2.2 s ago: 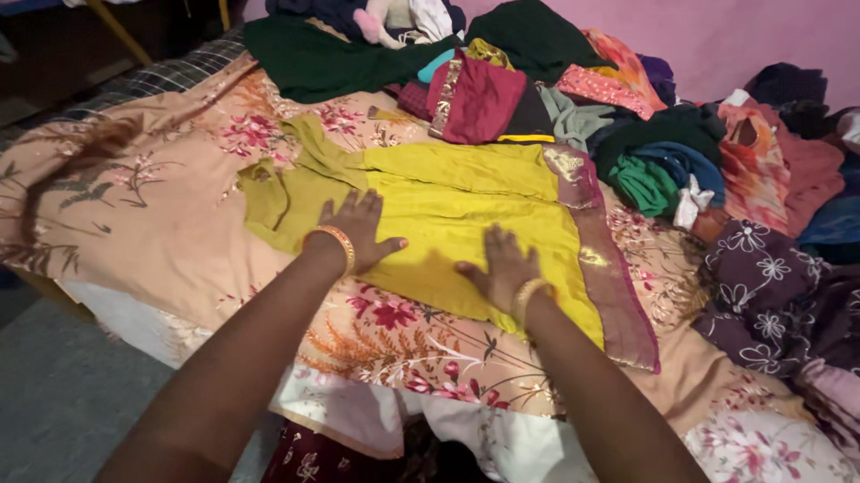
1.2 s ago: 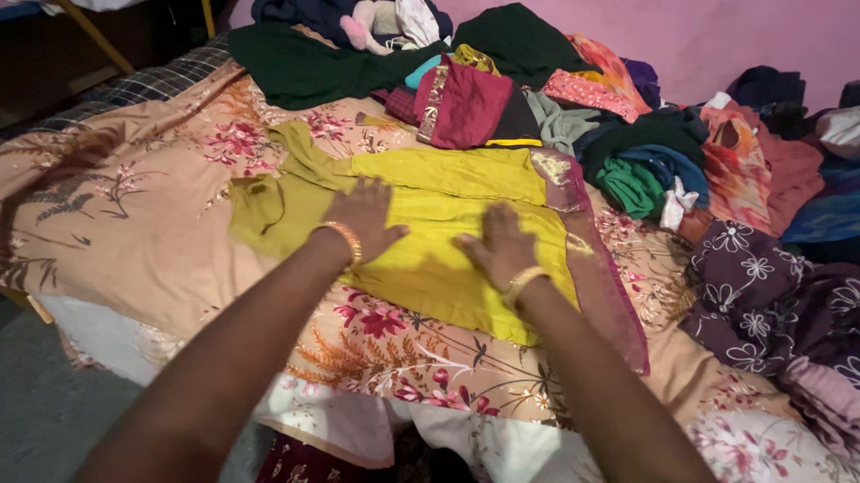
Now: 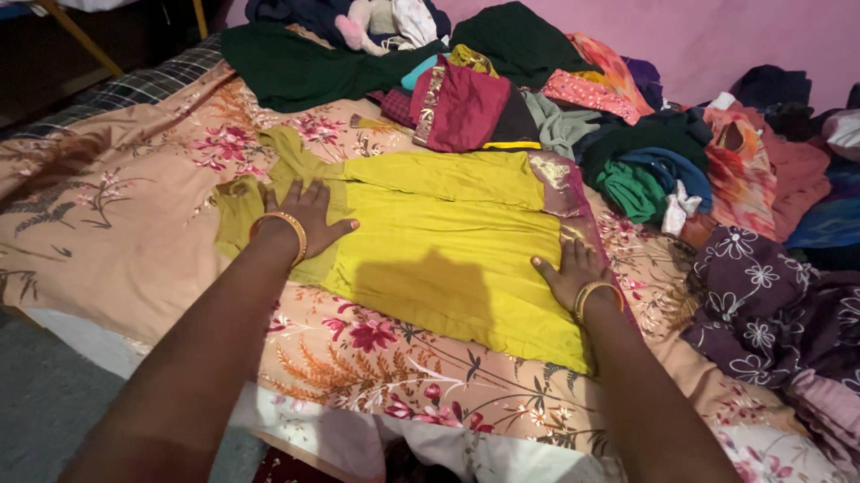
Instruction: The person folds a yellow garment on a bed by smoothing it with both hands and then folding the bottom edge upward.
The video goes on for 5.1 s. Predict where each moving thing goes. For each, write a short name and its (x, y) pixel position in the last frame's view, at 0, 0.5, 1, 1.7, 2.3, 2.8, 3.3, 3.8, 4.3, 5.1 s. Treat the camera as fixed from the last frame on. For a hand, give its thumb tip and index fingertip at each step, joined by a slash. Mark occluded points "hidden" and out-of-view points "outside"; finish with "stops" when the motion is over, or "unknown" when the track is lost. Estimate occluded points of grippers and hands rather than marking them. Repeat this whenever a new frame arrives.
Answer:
left hand: (356, 224)/(326, 184) (422, 233)/(413, 192) (414, 227)/(385, 186) (376, 214)/(344, 178) (423, 214)/(414, 182) (398, 201)/(364, 164) (385, 195)/(348, 159) (446, 210)/(438, 163) (407, 186)/(373, 152) (360, 193)/(323, 160)
right hand: (535, 262)/(570, 238) (402, 226)/(425, 194) (457, 224)/(493, 201) (530, 239)/(563, 223) (413, 204)/(434, 180) (473, 206)/(505, 185) (514, 217)/(546, 199) (427, 184)/(439, 165) (482, 190)/(508, 170) (528, 220)/(566, 213)

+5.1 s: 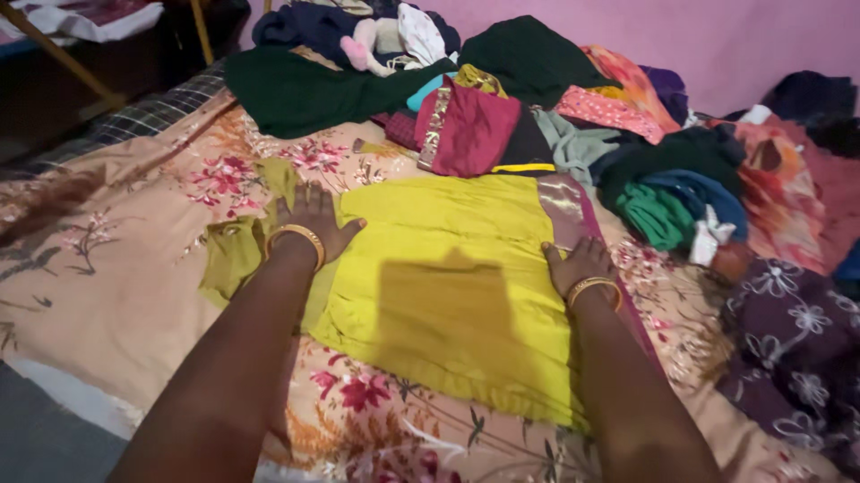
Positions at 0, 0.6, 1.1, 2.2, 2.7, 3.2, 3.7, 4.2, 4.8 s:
left hand: (363, 220)/(325, 186) (352, 250)/(313, 210) (416, 281)/(401, 238) (301, 261)/(268, 215) (419, 276)/(399, 225) (394, 283)/(362, 231) (355, 265)/(323, 220) (332, 258)/(286, 218) (442, 274)/(441, 233)
right hand: (545, 244)/(588, 235) (570, 283)/(616, 273) (434, 282)/(467, 248) (571, 312)/(615, 287) (435, 279)/(475, 237) (454, 292)/(489, 253) (548, 299)/(588, 271) (571, 308)/(622, 289) (434, 268)/(447, 239)

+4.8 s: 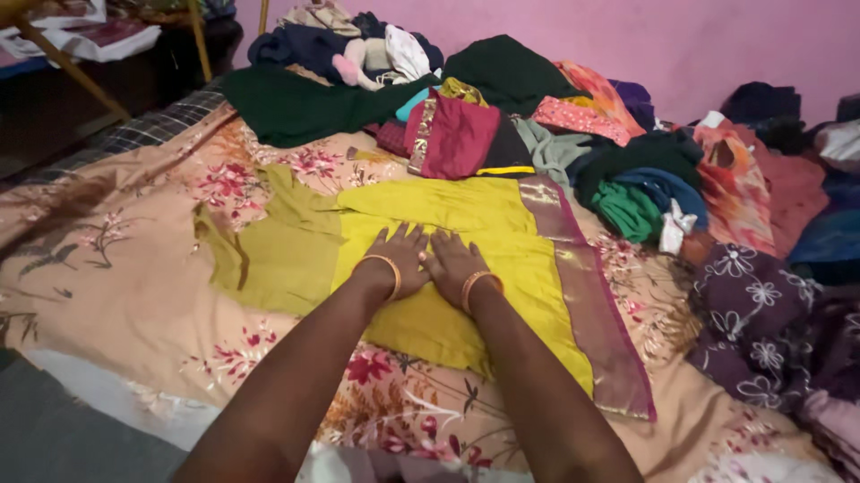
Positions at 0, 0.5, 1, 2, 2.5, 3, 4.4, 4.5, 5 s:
left hand: (430, 264)/(428, 228) (398, 249)/(363, 213) (362, 252)/(325, 221) (364, 289)/(320, 249) (421, 275)/(395, 232) (416, 276)/(394, 234) (413, 252)/(389, 211) (406, 246)/(378, 204) (369, 239)/(337, 204)
right hand: (422, 259)/(433, 234) (454, 249)/(487, 228) (508, 272)/(552, 256) (491, 313)/(539, 294) (422, 272)/(458, 245) (418, 268)/(446, 239) (427, 240)/(459, 215) (438, 239)/(471, 215) (497, 249)/(537, 232)

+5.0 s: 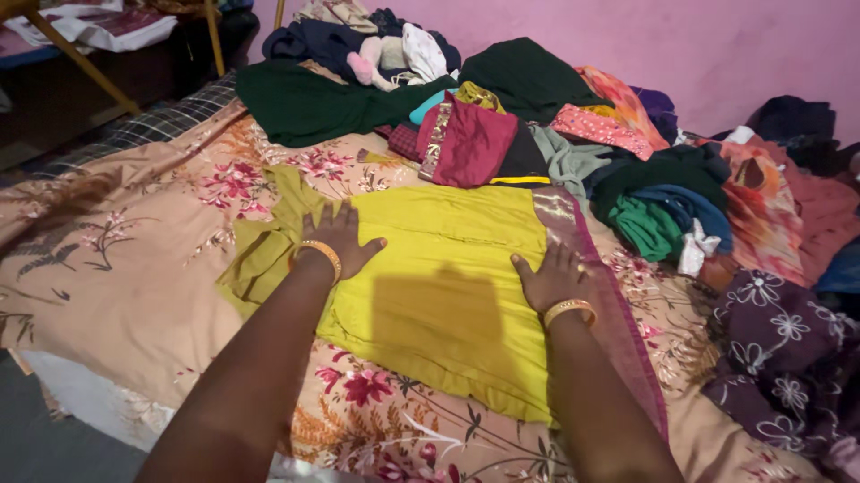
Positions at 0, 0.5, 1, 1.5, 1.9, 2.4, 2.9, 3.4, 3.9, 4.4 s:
left hand: (384, 242)/(352, 204) (353, 256)/(318, 220) (395, 287)/(357, 246) (427, 302)/(407, 252) (388, 285)/(360, 236) (451, 277)/(438, 236) (421, 270)/(396, 227) (405, 267)/(373, 225) (403, 286)/(370, 240) (433, 300)/(431, 261)
right hand: (515, 258)/(558, 241) (540, 289)/(587, 277) (522, 294)/(567, 291) (440, 311)/(479, 276) (505, 310)/(546, 282) (434, 261)/(465, 235) (487, 276)/(524, 252) (534, 287)/(584, 275) (533, 317)/(590, 305) (414, 309)/(439, 270)

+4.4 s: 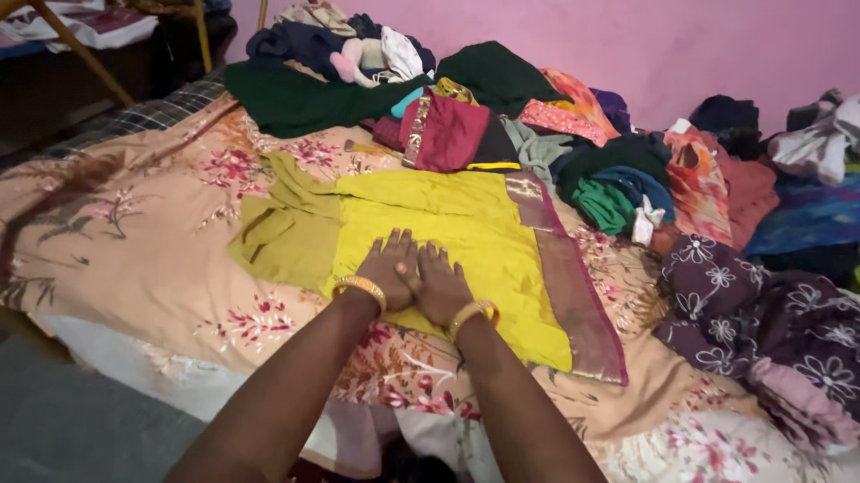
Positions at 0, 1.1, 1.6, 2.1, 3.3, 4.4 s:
left hand: (416, 271)/(413, 238) (382, 260)/(338, 225) (399, 287)/(353, 272) (406, 273)/(405, 239) (408, 281)/(385, 236) (414, 278)/(385, 269)
right hand: (400, 276)/(421, 245) (506, 292)/(555, 283) (489, 303)/(529, 303) (397, 272)/(422, 240) (418, 269)/(449, 236) (493, 283)/(531, 282)

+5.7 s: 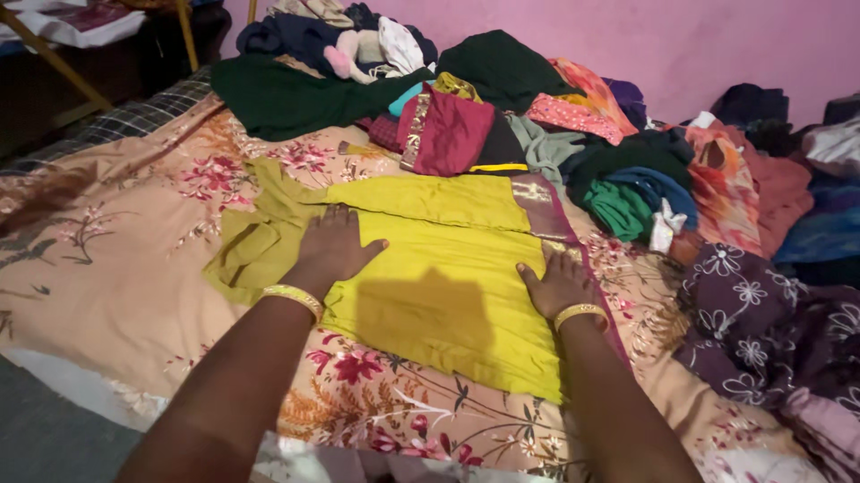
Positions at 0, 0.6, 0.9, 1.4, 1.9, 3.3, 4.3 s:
yellow dress with maroon and gold border: (421, 259) (425, 260) (425, 257) (430, 291) (428, 296) (426, 291) (417, 304)
left hand: (387, 243)/(350, 205) (341, 198)/(345, 198) (340, 194)/(342, 187) (322, 292)/(329, 275) (401, 347)/(412, 329) (634, 370)/(642, 347) (309, 303)/(327, 287)
right hand: (519, 266)/(555, 248) (532, 230)/(535, 224) (555, 238)/(561, 234) (636, 357)/(644, 337) (650, 416)/(656, 386) (655, 362)/(669, 347) (634, 359)/(633, 345)

